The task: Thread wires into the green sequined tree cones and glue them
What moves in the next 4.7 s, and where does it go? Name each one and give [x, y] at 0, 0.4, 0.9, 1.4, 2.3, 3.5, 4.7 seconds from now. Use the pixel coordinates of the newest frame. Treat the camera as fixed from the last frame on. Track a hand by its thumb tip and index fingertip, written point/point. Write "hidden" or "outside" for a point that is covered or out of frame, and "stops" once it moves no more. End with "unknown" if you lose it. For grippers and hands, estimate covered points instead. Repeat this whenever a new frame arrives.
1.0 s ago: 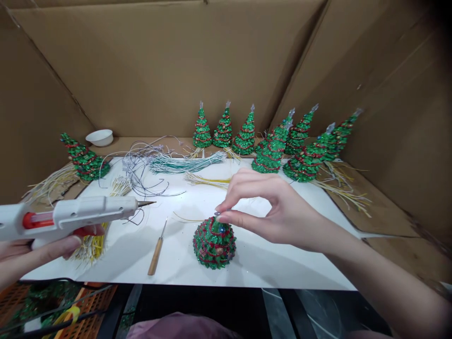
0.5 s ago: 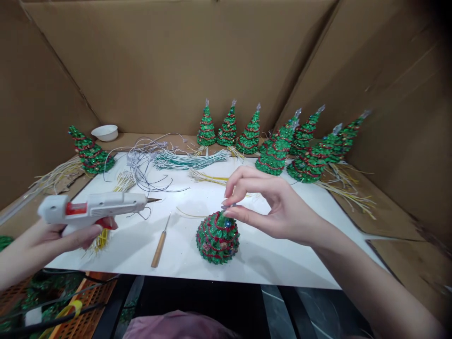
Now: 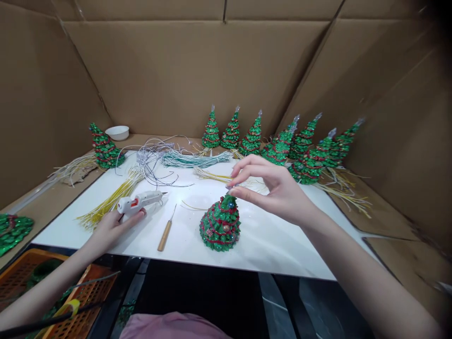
white hot glue gun: [140, 203] [136, 206] [131, 220] [122, 242] stops
silver star topper: [230, 187] [233, 191] [232, 183] [232, 185] [235, 185] [229, 179] [230, 177]
left hand: [142, 214]/[137, 219] [137, 216]/[118, 188] [160, 206]/[171, 182] [214, 197]/[214, 195] [214, 197]/[216, 197] [228, 188]/[225, 193] [234, 191]/[225, 187]
right hand: [229, 191]/[231, 191] [247, 198]/[236, 185] [248, 192]/[236, 186] [224, 214]/[239, 194] [225, 206]/[238, 193] [209, 214]/[213, 196] [213, 208]/[215, 201]

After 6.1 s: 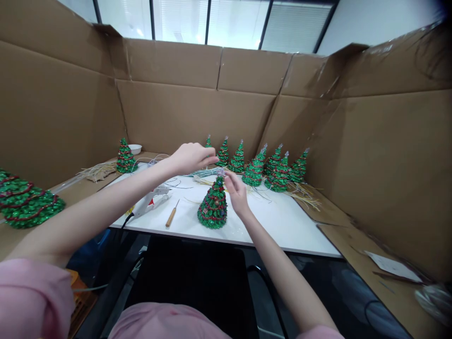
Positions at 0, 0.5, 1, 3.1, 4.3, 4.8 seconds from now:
green and white wire: hidden hidden hidden hidden [264, 203] [290, 157]
left hand: [218, 158]/[210, 161] [205, 174]/[193, 178] [197, 171]/[197, 167] unknown
right hand: [224, 176]/[220, 173] [252, 169]/[241, 181] [246, 164]/[238, 165] [226, 162]/[228, 158] [290, 201]/[294, 206] [315, 144]/[311, 143]

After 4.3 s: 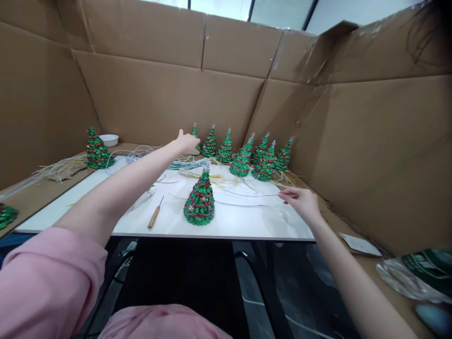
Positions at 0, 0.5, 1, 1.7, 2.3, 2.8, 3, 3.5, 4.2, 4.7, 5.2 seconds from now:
green and white wire: [251, 195] [277, 149] [233, 77] [180, 115] [180, 140] [133, 115] [147, 133] [151, 161] [155, 177] [152, 177] [150, 182]
left hand: [198, 154]/[197, 148] [247, 134]/[250, 120] [226, 86]/[225, 105] [177, 126]/[180, 142] [185, 146]/[185, 163] [139, 99]/[168, 142] [138, 94]/[161, 136] [174, 164]/[181, 183] [193, 196]/[188, 194] [187, 190]/[183, 189] [191, 194]/[186, 193]
right hand: [275, 192]/[279, 197] [304, 134]/[300, 132] [311, 104]/[304, 106] [240, 161]/[247, 151] [222, 171]/[230, 149] [202, 182]/[193, 165] [184, 197]/[176, 178] [193, 199]/[187, 212] [195, 205]/[194, 220] [198, 199]/[190, 217] [195, 201]/[188, 217]

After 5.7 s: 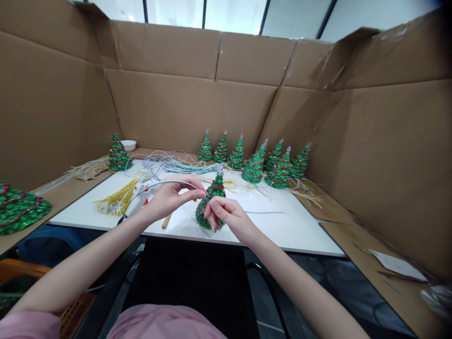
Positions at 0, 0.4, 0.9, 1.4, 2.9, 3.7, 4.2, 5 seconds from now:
green and white wire: [169, 183] [171, 189] [170, 186] [174, 182] [181, 188] [182, 207] [181, 216] [182, 220]
left hand: [208, 193]/[204, 194] [211, 203]/[209, 203] [204, 192]/[201, 196] [205, 187]/[204, 191] [213, 187]/[211, 188] [220, 191]/[216, 194] [218, 191]/[214, 196] [215, 193]/[220, 191]
right hand: [211, 201]/[207, 217] [209, 202]/[206, 220] [224, 185]/[226, 178] [209, 194]/[212, 183] [217, 200]/[211, 186] stops

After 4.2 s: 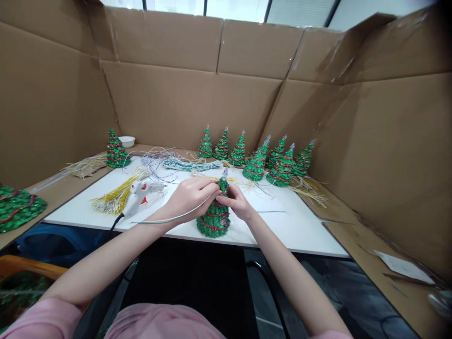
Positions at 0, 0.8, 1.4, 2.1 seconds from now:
green and white wire: [179, 217] [179, 221] [174, 223] [172, 225]
left hand: [219, 191]/[214, 196] [215, 192]/[220, 190] stops

